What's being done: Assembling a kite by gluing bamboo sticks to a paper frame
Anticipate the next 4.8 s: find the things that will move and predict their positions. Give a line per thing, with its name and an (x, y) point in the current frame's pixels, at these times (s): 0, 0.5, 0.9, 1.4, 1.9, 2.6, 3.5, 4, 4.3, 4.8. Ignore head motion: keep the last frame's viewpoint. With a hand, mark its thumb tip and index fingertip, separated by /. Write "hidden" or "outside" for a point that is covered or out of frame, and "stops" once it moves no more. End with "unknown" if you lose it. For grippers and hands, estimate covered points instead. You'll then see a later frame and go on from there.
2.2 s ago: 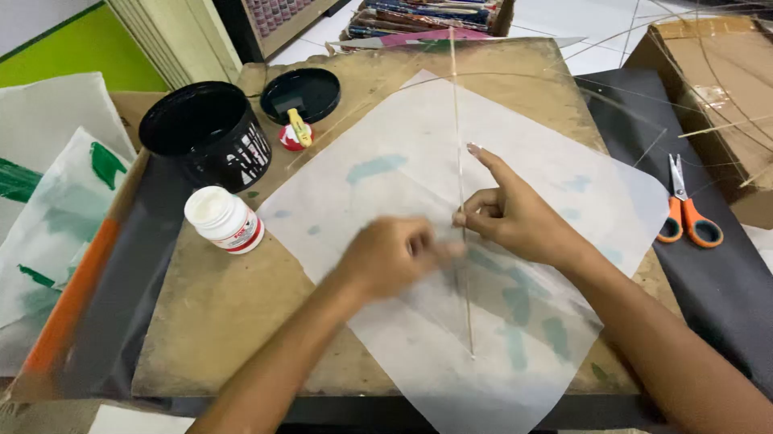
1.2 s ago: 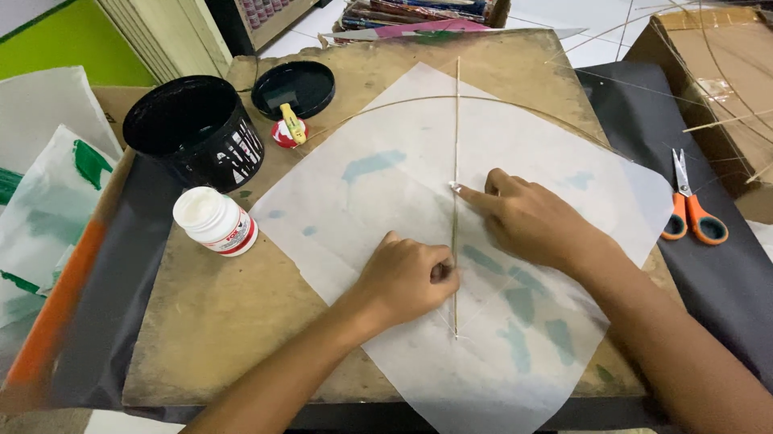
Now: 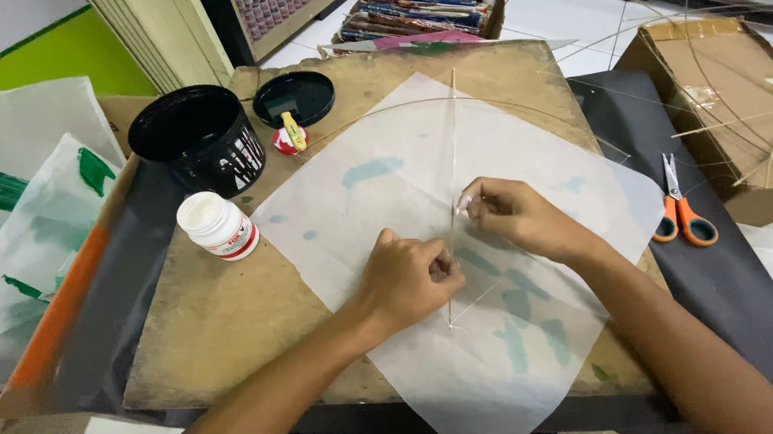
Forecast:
bamboo kite frame with string: (453, 195) (455, 197) (453, 196) (447, 191) (443, 190) (443, 189) (441, 185) (442, 187) (445, 191) (442, 186)
left hand: (452, 266)/(444, 271) (455, 273)/(443, 276) (450, 268)/(443, 272) (447, 259)/(438, 266) (441, 256)/(437, 262) (443, 256)/(437, 261) (443, 248)/(436, 258) (448, 254)/(436, 263) (451, 262)/(439, 274) (445, 253)/(435, 265)
right hand: (479, 221)/(468, 219) (479, 237)/(469, 232) (481, 224)/(458, 183) (476, 246)/(450, 189) (480, 231)/(447, 188) (481, 220)/(446, 204) (476, 229)/(445, 229) (474, 254)/(454, 258) (480, 233)/(445, 210) (480, 235)/(439, 217)

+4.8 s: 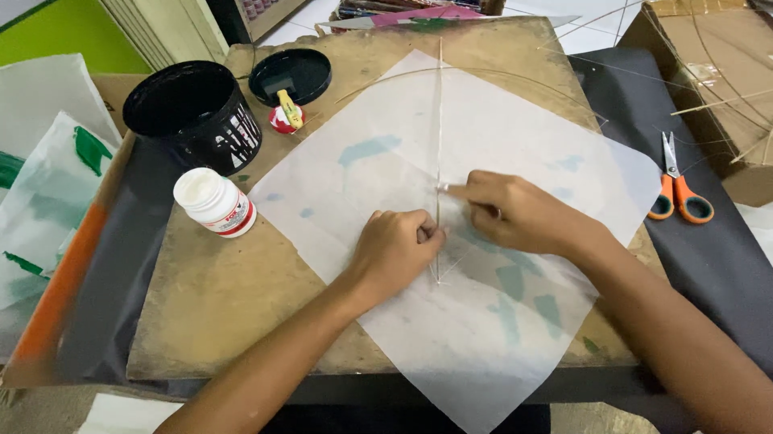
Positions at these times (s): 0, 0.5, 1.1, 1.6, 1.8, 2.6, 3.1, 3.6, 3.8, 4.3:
bamboo kite frame with string: (438, 162) (438, 157) (439, 157) (448, 171) (459, 167) (441, 177) (443, 173) (432, 165) (433, 159) (434, 174)
left hand: (441, 229)/(431, 241) (443, 227)/(428, 239) (442, 226)/(431, 240) (467, 244)/(453, 242) (484, 273)/(451, 249) (429, 165)/(436, 168) (437, 162)/(443, 150) (438, 169)/(445, 152) (439, 167)/(445, 148) (436, 173)/(443, 158)
right hand: (476, 210)/(435, 193) (470, 227)/(457, 237) (474, 219)/(439, 210) (453, 212)/(448, 159) (461, 202)/(466, 140) (468, 236)/(454, 153) (495, 206)/(449, 173) (484, 230)/(464, 240) (474, 231)/(461, 229) (485, 229)/(453, 236)

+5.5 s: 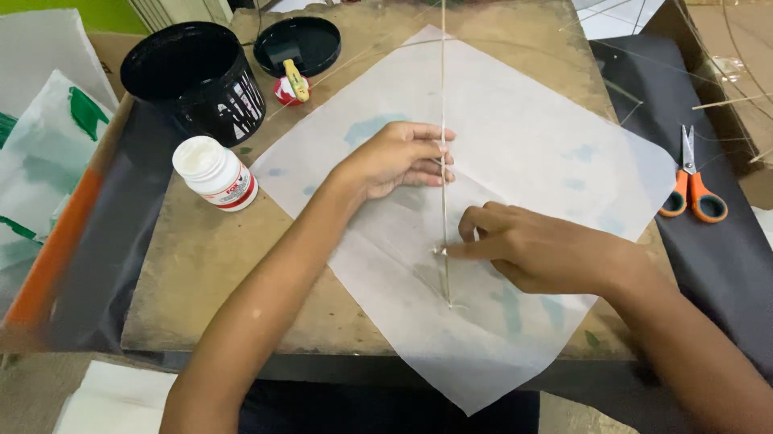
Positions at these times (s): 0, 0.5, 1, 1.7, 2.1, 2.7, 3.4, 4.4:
right hand: (496, 250)/(435, 255) (482, 209)/(453, 210) (455, 222)/(454, 219) (445, 208)/(440, 207) (450, 219)/(443, 219) (467, 240)/(433, 234) (481, 267)/(439, 294) (514, 236)/(432, 253)

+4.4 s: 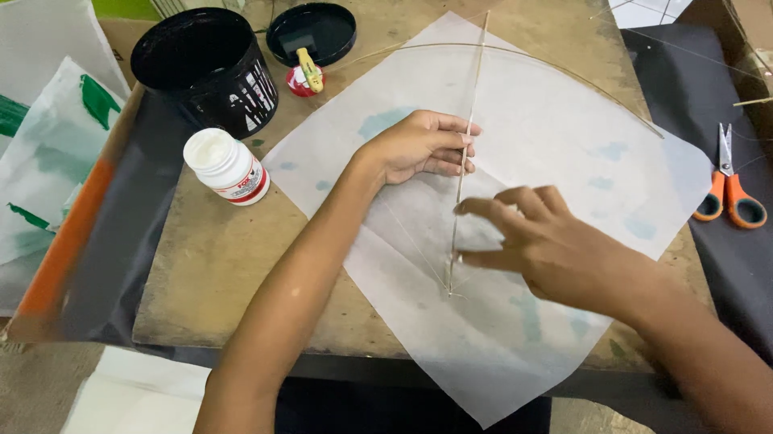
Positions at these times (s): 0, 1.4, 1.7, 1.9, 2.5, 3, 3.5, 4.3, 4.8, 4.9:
bamboo kite frame with string: (465, 152) (466, 152) (465, 154) (465, 152) (465, 150) (465, 152) (464, 152) (465, 151) (471, 102) (471, 86)
left hand: (470, 140)/(481, 135) (471, 143)/(482, 136) (470, 143)/(482, 135) (472, 143)/(482, 137) (470, 141)/(481, 135) (472, 141)/(481, 136) (470, 140)/(481, 136) (469, 140)/(480, 135) (480, 74)/(512, 49) (482, 64)/(524, 27)
right hand: (538, 241)/(450, 256) (508, 218)/(452, 217) (536, 224)/(462, 207) (514, 239)/(449, 235) (507, 235)/(467, 234) (508, 232)/(452, 239) (511, 250)/(455, 275) (513, 268)/(449, 291) outside outside

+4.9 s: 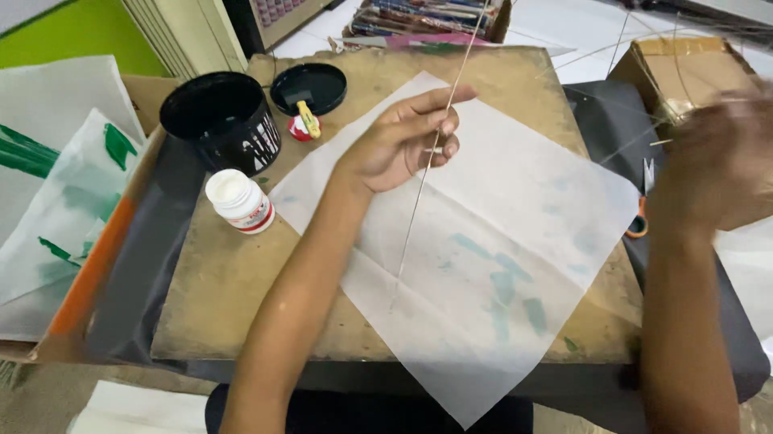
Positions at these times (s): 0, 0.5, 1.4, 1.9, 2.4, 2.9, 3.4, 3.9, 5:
bamboo kite frame with string: (438, 135) (485, 142) (512, 158) (476, 224) (462, 229) (481, 217) (492, 208) (472, 213) (454, 208)
white translucent kite paper sheet: (454, 229) (454, 229) (454, 229) (454, 229) (454, 229) (458, 214) (460, 207) stops
left hand: (445, 121)/(474, 94) (464, 178)/(505, 158) (294, 50)/(308, 33) (292, 66)/(309, 66) (393, 140)/(397, 126) (449, 182)/(447, 161) (474, 160)/(459, 128) (441, 145)/(443, 126) (409, 107)/(424, 105)
right hand: (717, 106)/(722, 111) (538, 40)/outside (513, 66)/outside (470, 155)/(462, 103) (452, 173)/(449, 135) (474, 160)/(471, 119) (481, 153)/(484, 107) (467, 152)/(466, 112) (468, 155)/(455, 117)

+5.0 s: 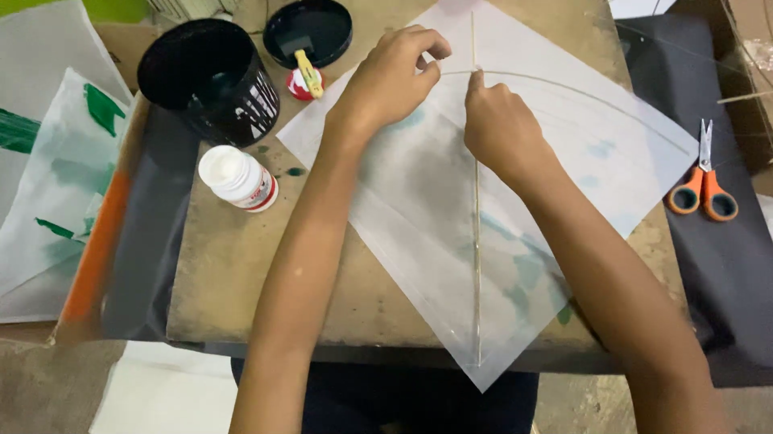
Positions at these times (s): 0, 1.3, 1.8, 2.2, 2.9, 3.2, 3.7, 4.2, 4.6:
left hand: (428, 65)/(446, 61) (414, 91)/(444, 84) (407, 90)/(444, 74) (390, 75)/(426, 59) (366, 44)/(398, 35) (367, 46)/(401, 40) (370, 51)/(401, 48) (379, 56)/(403, 51) (381, 58)/(404, 53)

